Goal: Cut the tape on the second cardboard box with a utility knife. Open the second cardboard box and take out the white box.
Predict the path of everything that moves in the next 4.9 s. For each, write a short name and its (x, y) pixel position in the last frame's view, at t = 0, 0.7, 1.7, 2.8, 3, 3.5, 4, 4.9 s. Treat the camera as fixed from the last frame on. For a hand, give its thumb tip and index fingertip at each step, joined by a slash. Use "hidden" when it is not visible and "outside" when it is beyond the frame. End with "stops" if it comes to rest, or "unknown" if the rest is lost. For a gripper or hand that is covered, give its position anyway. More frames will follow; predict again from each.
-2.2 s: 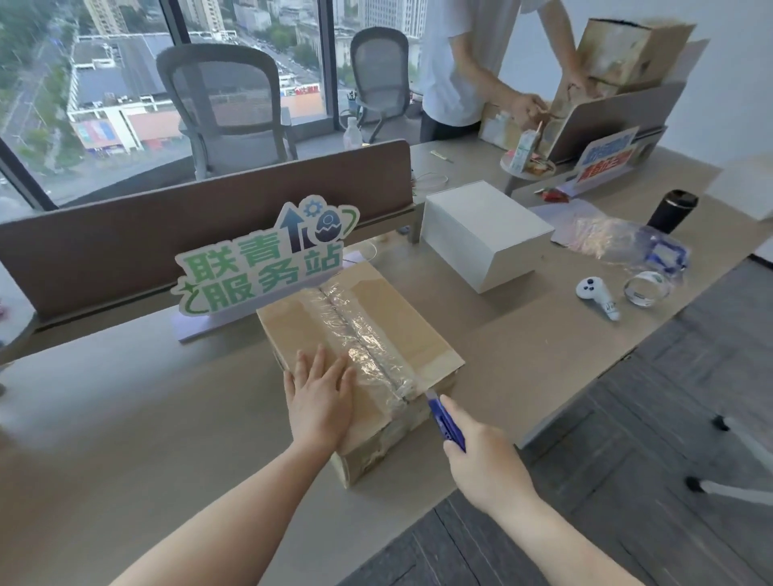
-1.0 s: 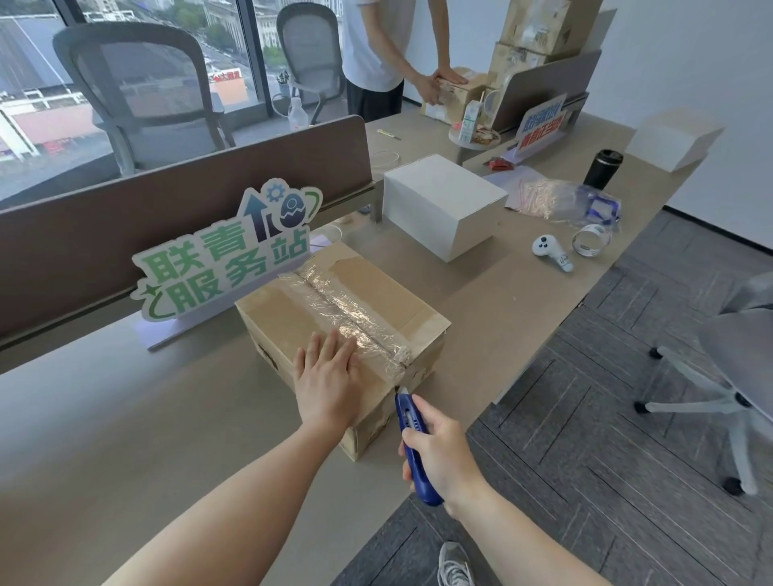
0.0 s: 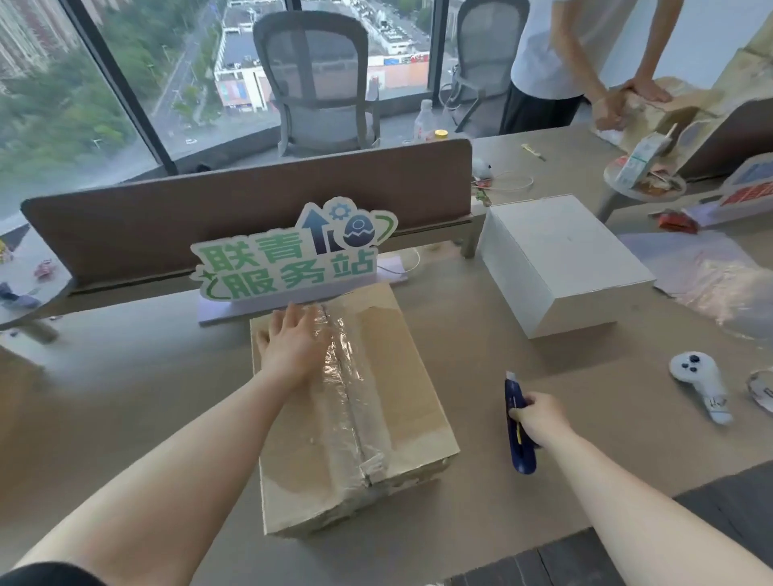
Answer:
brown cardboard box: (350, 411) (343, 373) (302, 368) (294, 400) (306, 407) (287, 433) (264, 437) (281, 407)
blue utility knife: (518, 424) (512, 392) stops
left hand: (326, 327)/(314, 307) (327, 319)/(299, 296) (292, 298)/(301, 300) (192, 334)/(195, 293) (239, 367)/(228, 342) (288, 401)/(248, 360) (247, 326)/(258, 339) (273, 344)/(281, 325)
right hand: (514, 415)/(516, 416) (445, 325)/(437, 318) (344, 294)/(333, 290) (415, 264)/(406, 235) (425, 309)/(433, 287) (375, 371)/(381, 359) (383, 300)/(390, 299) (361, 326)/(355, 310)

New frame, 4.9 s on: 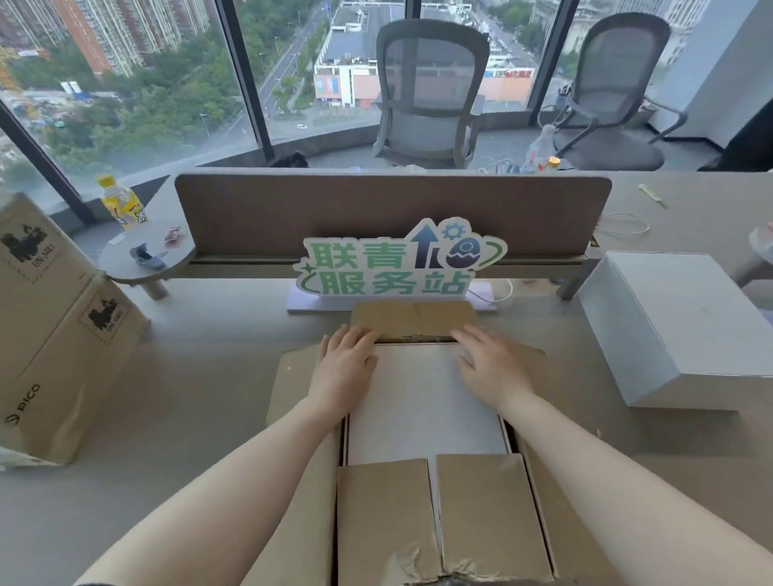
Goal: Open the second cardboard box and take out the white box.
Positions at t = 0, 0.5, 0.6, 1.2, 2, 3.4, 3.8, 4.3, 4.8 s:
brown cardboard box: (429, 453) (422, 458) (422, 454) (440, 518) (432, 507) (417, 423) stops
white box: (425, 429) (425, 429) (425, 429) (425, 429) (425, 429) (429, 432) (435, 417) (535, 346) (737, 296)
left hand: (368, 353)/(377, 335) (396, 447)/(384, 458) (393, 445)/(383, 453) outside (411, 580)/(383, 508) (377, 451)/(365, 459) (370, 427)/(357, 446) (471, 332)/(455, 340) (730, 274)/(704, 284)
right hand: (459, 355)/(453, 336) (468, 442)/(474, 456) (473, 443)/(482, 461) outside (477, 573)/(486, 501) (501, 461)/(494, 460) (512, 434)/(512, 438) (652, 379)/(645, 374) outside

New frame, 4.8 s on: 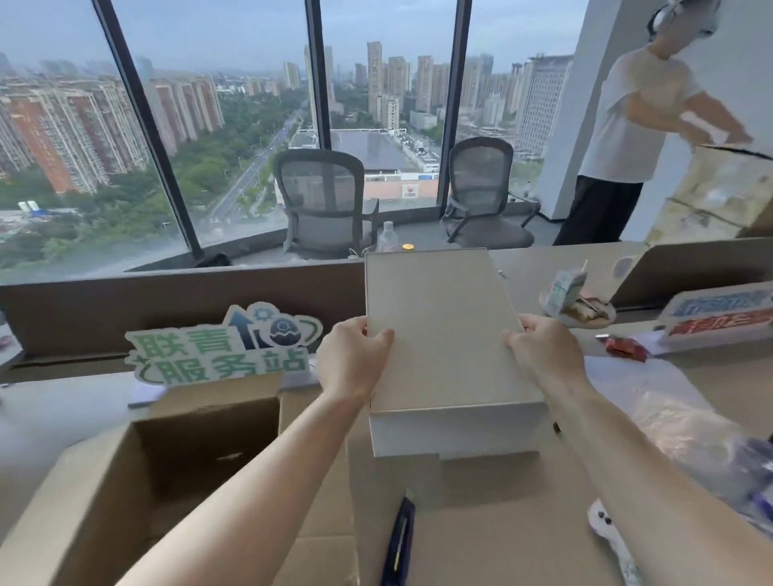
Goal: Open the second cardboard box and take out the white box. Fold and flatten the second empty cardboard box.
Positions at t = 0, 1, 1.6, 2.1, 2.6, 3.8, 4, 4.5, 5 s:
brown cardboard box: (193, 489) (193, 489) (193, 489) (193, 489) (182, 541) outside outside outside outside
white box: (449, 344) (492, 335) (494, 327) stops
left hand: (385, 328)/(381, 338) (448, 314)/(448, 323) (338, 371)/(336, 361) (153, 532)/(170, 513) outside outside/(16, 469) outside outside outside
right hand: (510, 335)/(507, 343) (548, 316)/(545, 323) (400, 361)/(391, 340) (242, 529)/(237, 504) outside (236, 445)/(223, 439) (244, 488)/(224, 487) (173, 518)/(203, 441) (189, 548)/(233, 495)

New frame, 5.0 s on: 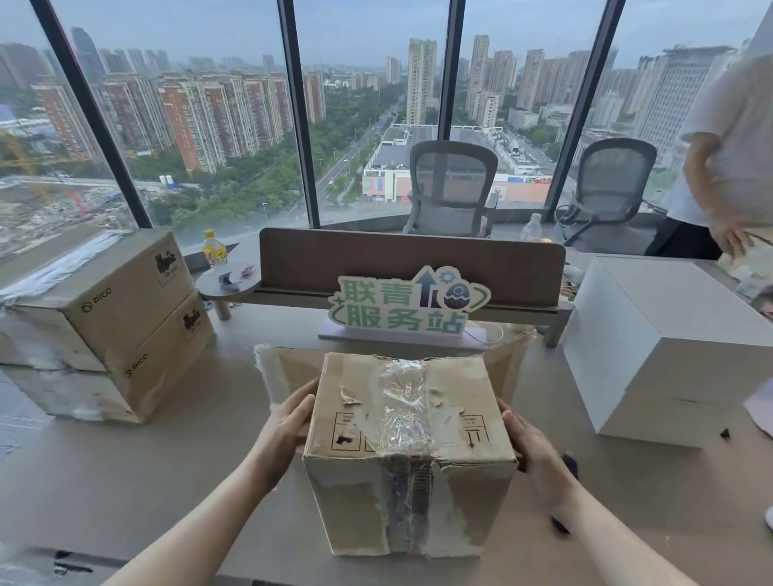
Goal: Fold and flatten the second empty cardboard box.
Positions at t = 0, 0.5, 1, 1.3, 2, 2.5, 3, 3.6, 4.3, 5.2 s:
brown cardboard box: (407, 447) (417, 443) (417, 443) (409, 435) (406, 438) (408, 434) (408, 431) (406, 440) (407, 431) (409, 433)
blue utility knife: (564, 493) (564, 493) (564, 493) (564, 493) (564, 493) (564, 493) (568, 477) (498, 362) (419, 336) (445, 340)
left hand: (318, 395)/(329, 378) (336, 330)/(355, 354) (353, 330)/(362, 356) (357, 371)/(361, 365) (361, 386)/(344, 371) (366, 396)/(351, 370) (377, 398)/(371, 374) (373, 369)/(367, 350) (384, 342)/(380, 343) (389, 342)/(381, 345)
right hand: (489, 412)/(481, 397) (526, 350)/(485, 371) (483, 327)/(470, 351) (460, 380)/(455, 371) (453, 394)/(463, 385) (486, 414)/(487, 418) (545, 487)/(569, 482) (495, 369)/(494, 361) (427, 332)/(411, 332) (451, 330)/(437, 334)

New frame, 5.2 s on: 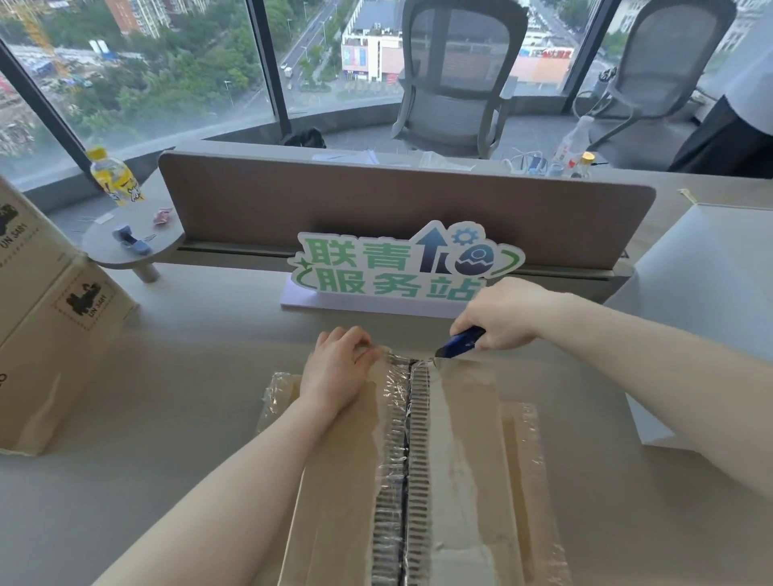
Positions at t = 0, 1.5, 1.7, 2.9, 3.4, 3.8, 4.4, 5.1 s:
brown cardboard box: (407, 471) (399, 504) (401, 502) (366, 533) (364, 522) (364, 521) (382, 519) (411, 503)
blue utility knife: (461, 342) outside outside outside outside outside outside outside
left hand: (378, 346)/(367, 347) (359, 425)/(364, 383) (359, 426)/(365, 384) (372, 530)/(399, 483) (373, 526)/(399, 484) (376, 522)/(400, 486) (381, 472)/(396, 445) (404, 468)/(405, 409)
right hand: (474, 339)/(452, 339) outside outside outside outside outside outside (641, 555)/(648, 559)

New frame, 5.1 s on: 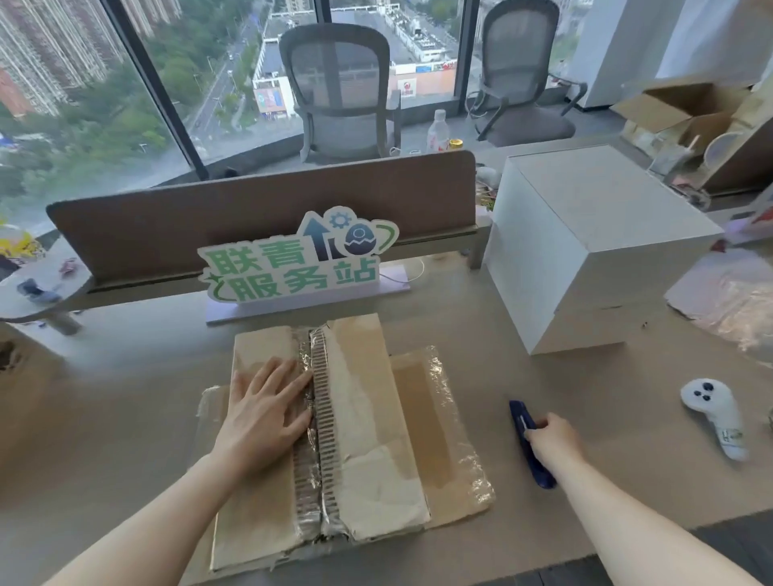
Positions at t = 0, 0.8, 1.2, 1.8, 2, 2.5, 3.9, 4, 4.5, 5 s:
brown cardboard box: (324, 437) (323, 439) (310, 440) (315, 439) (324, 434) (315, 445) (305, 439) (308, 434) (293, 419) (311, 432)
blue utility knife: (531, 443) (359, 503) (359, 503) (359, 503) (359, 503) (359, 503) (359, 503) (359, 503) hidden hidden
left hand: (309, 408)/(310, 367) (300, 401)/(312, 367) (294, 400)/(313, 366) (312, 419)/(306, 368) (328, 416)/(307, 353) (261, 427)/(289, 372) (238, 414)/(231, 347) (253, 404)/(256, 334) (238, 312)/(230, 289) (262, 325)/(271, 317)
right hand: (530, 434)/(532, 434) (310, 435)/(311, 425) (309, 425)/(318, 417) (397, 369)/(386, 372) (431, 361)/(405, 350) (391, 387)/(434, 386) (350, 392)/(346, 319) (351, 388)/(340, 318) (354, 293)/(365, 296) (354, 319)/(352, 313)

